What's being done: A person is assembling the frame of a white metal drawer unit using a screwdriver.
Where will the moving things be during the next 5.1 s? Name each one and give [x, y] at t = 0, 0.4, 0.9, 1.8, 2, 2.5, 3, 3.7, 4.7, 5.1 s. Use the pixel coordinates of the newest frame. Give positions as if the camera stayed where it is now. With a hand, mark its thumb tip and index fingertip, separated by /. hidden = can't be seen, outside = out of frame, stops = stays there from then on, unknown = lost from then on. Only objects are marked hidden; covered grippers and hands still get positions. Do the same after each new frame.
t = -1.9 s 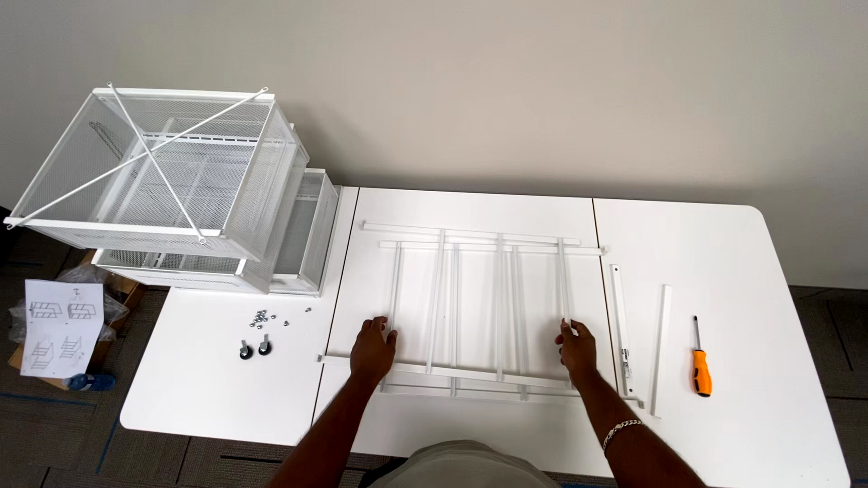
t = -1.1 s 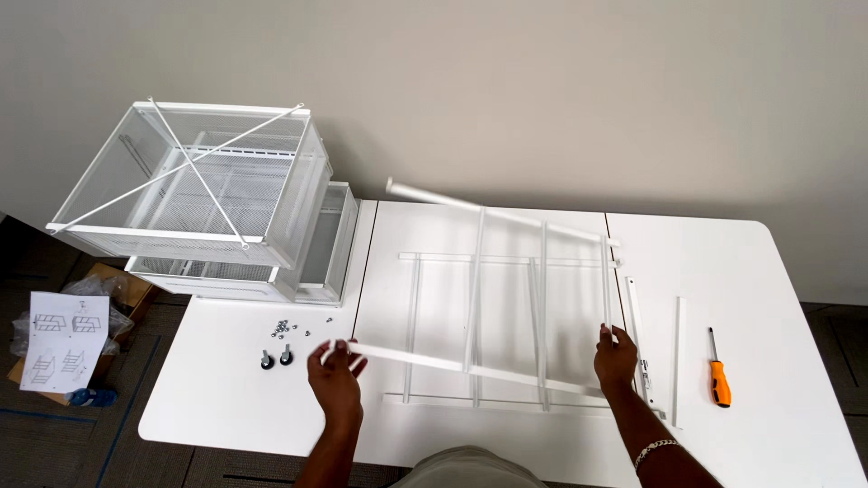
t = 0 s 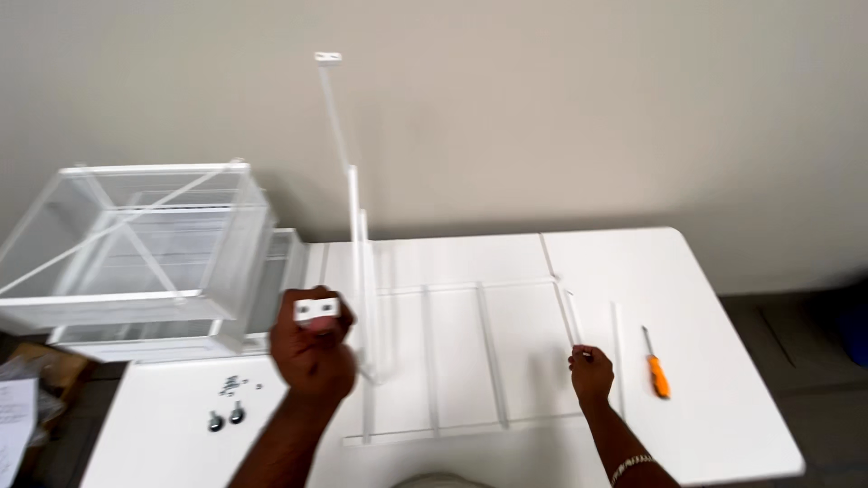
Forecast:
white metal side frame: [359, 258] [375, 269] [375, 282] [370, 262] [366, 264] [365, 266] [359, 257] [330, 248] [319, 292] [313, 286]
white crossbar with label: [575, 332] [575, 332] [582, 345] [490, 273] [470, 286] [467, 296] [462, 291] [462, 291] [300, 301] [273, 310]
left hand: [325, 309]/[330, 303] [289, 308]/[294, 311] [278, 301]/[286, 311] [332, 295]/[343, 273] [334, 292]/[343, 274] [344, 291]/[352, 271] [343, 291]/[357, 270] [353, 283]/[351, 240] [231, 401]/[231, 388] [235, 396]/[243, 395]
right hand: [579, 355]/[572, 352] [615, 380]/[628, 378] [581, 369]/[588, 366] [570, 275]/[553, 258] [572, 280]/[552, 260] [577, 286]/[555, 263] [565, 281]/[540, 253] [431, 269]/[406, 248] [442, 266]/[416, 256] [438, 274]/[407, 269]

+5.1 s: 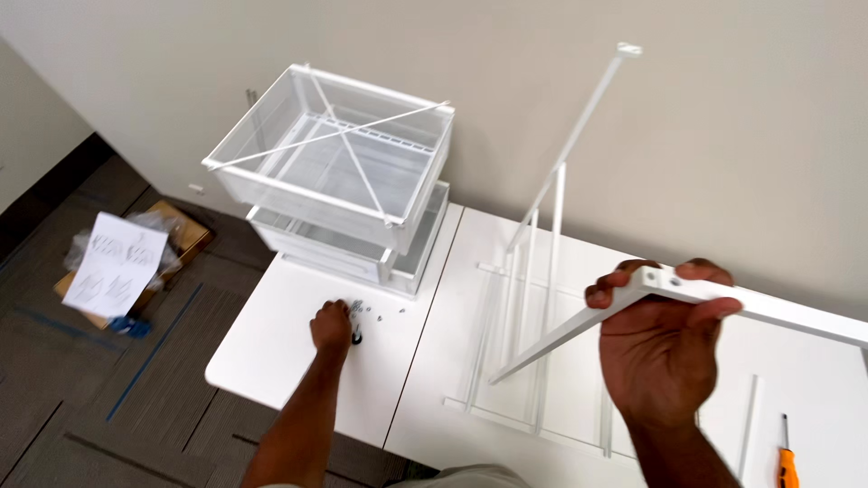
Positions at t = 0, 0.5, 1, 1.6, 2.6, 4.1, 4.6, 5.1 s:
white metal side frame: [552, 258] [579, 267] [619, 231] [628, 229] [633, 228] [556, 254] [627, 265] [602, 306]
white crossbar with label: [787, 313] outside [835, 323] [824, 321] [833, 324] [586, 280] [714, 295] [815, 310]
orange-handled screwdriver: [787, 458] [787, 458] [787, 458] [787, 458] [787, 458] [786, 460] outside outside
small silver screw: hidden [483, 299] [669, 275] [650, 274] hidden hidden hidden hidden
left hand: [340, 313]/[345, 314] [476, 308]/[484, 305] [661, 283]/[683, 264] [629, 277]/[640, 280] [630, 274]/[643, 271] [453, 249]/[452, 239] [557, 256]/[550, 249] [638, 257]/[636, 244]
right hand: [730, 299]/[685, 280] [713, 300]/[663, 279] [673, 285]/[628, 256] [662, 283]/[620, 239] [658, 285]/[616, 232] [764, 467]/[791, 478] [856, 382]/outside outside

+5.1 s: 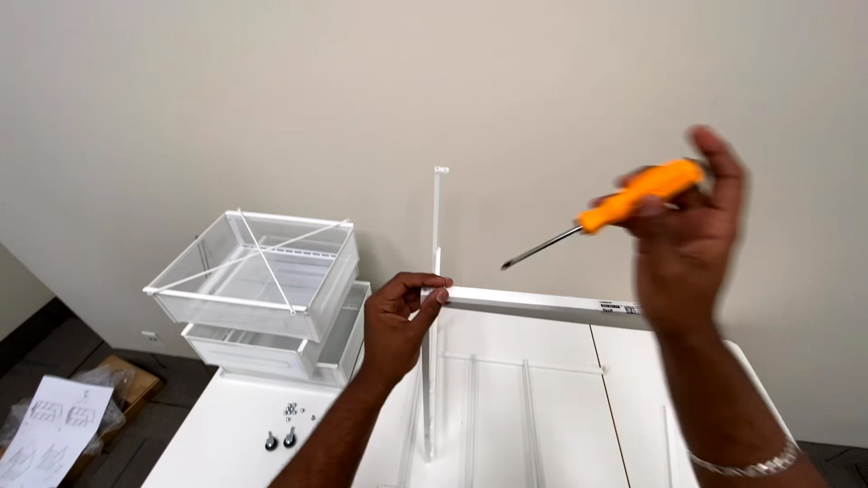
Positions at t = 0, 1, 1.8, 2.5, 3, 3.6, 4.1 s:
white metal side frame: [430, 332] [426, 336] [426, 345] [425, 376] [425, 378] [422, 384] [421, 388]
orange-handled screwdriver: [610, 211] [473, 212] [432, 222] [442, 228] stops
left hand: [444, 293]/[442, 285] [447, 292]/[443, 274] [449, 294]/[447, 265] [475, 305]/[447, 265] [471, 302]/[446, 294] stops
right hand: [642, 197]/[697, 141] [487, 194]/[486, 143] [422, 194]/[426, 170] [453, 208]/[432, 184] [438, 206]/[447, 191] [445, 190]/[461, 167] [423, 195]/[463, 166]

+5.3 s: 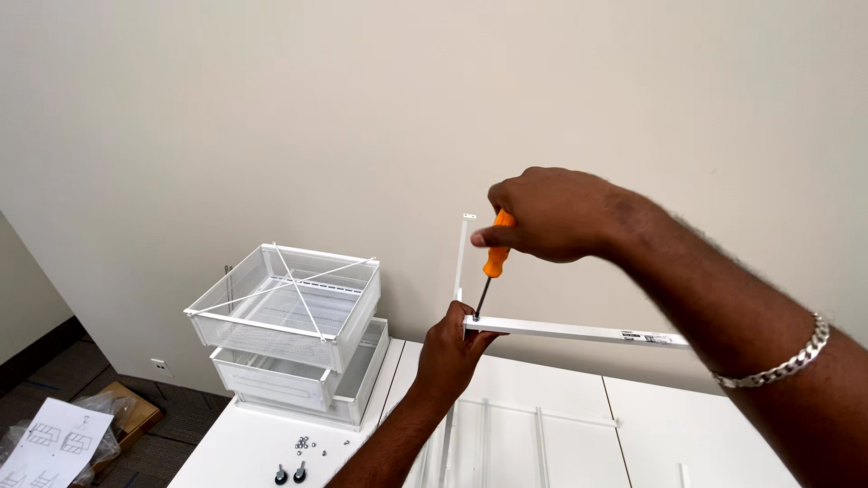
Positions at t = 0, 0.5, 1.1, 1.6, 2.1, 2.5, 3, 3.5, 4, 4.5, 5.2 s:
white crossbar with label: [580, 331] [579, 333] [585, 338] [585, 336] [580, 334] [566, 335] [606, 340] [559, 337] [541, 333] [555, 332] [586, 334]
right hand: [484, 238]/[517, 231] [503, 231]/[541, 236] [502, 244]/[515, 241] [486, 234]/[513, 234] [491, 206]/[449, 204] [502, 200]/[455, 198] [511, 171]/[501, 211] [511, 194]/[471, 177] [485, 160]/[500, 208] [478, 188]/[452, 152] [520, 170]/[505, 211]

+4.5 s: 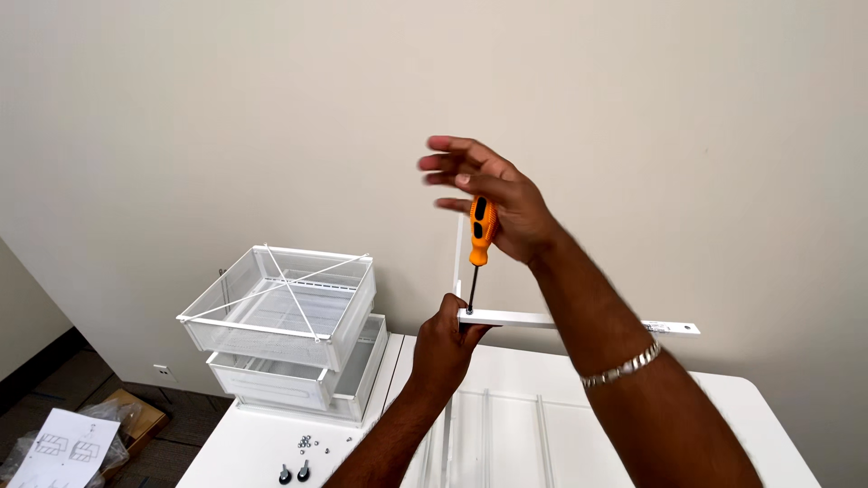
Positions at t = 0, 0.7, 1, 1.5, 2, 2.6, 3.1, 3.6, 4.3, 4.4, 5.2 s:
white crossbar with label: [549, 321] [581, 322] [545, 322] [534, 324] [584, 334] [535, 321] [582, 324] [536, 318] [564, 316] [573, 314] [596, 318]
orange-handled screwdriver: [479, 248] [478, 257] [476, 250] [479, 252] [478, 276] [483, 251] [480, 255] [477, 244] [464, 287] [475, 254] [470, 250]
right hand: [458, 179]/[431, 142] [502, 157]/[489, 201] [469, 185]/[445, 162] [470, 166]/[494, 202] [499, 164]/[496, 214] [479, 188]/[491, 205] [498, 168]/[500, 200] [471, 173]/[440, 184] [500, 169]/[480, 205] [500, 160]/[484, 190] [462, 160]/[475, 205]

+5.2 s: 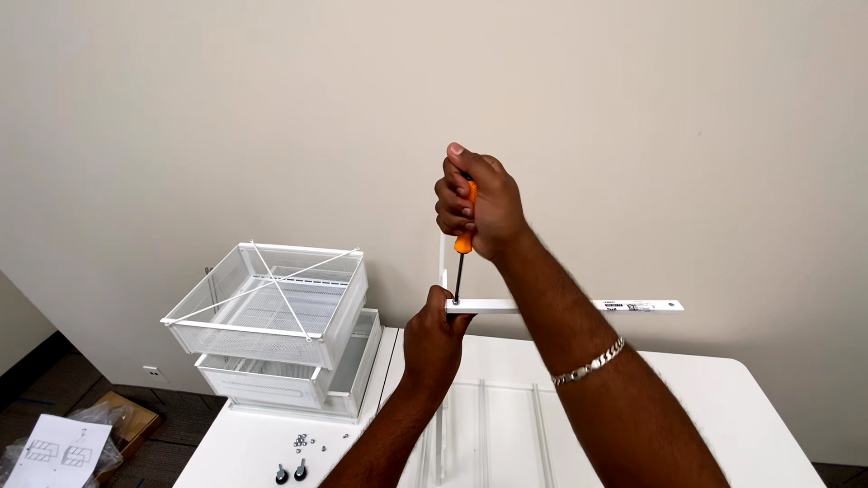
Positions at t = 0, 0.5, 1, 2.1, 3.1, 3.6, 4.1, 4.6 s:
white metal side frame: [439, 411] [437, 412] [439, 412] [437, 393] [436, 391] [427, 388] [433, 352] [419, 346]
white crossbar with label: [594, 305] [588, 309] [591, 305] [515, 299] [552, 297] [553, 301] [567, 300] [556, 304]
orange-handled screwdriver: [464, 240] [462, 235] [459, 243] [478, 228] [532, 386] [537, 366] [555, 357] [537, 365]
left hand: [472, 310]/[452, 311] [475, 312]/[452, 311] [472, 312]/[453, 311] [473, 308]/[452, 303] [464, 310]/[456, 306] [431, 299]/[444, 310] [272, 372]/[281, 378] [388, 333]/[385, 302]
right hand: [453, 144]/[468, 192] [450, 148]/[436, 161] [442, 140]/[461, 190] [486, 123]/[478, 171] [531, 304]/[505, 289] [546, 292]/[524, 289] [570, 289]/[556, 291] [556, 294]/[537, 296]

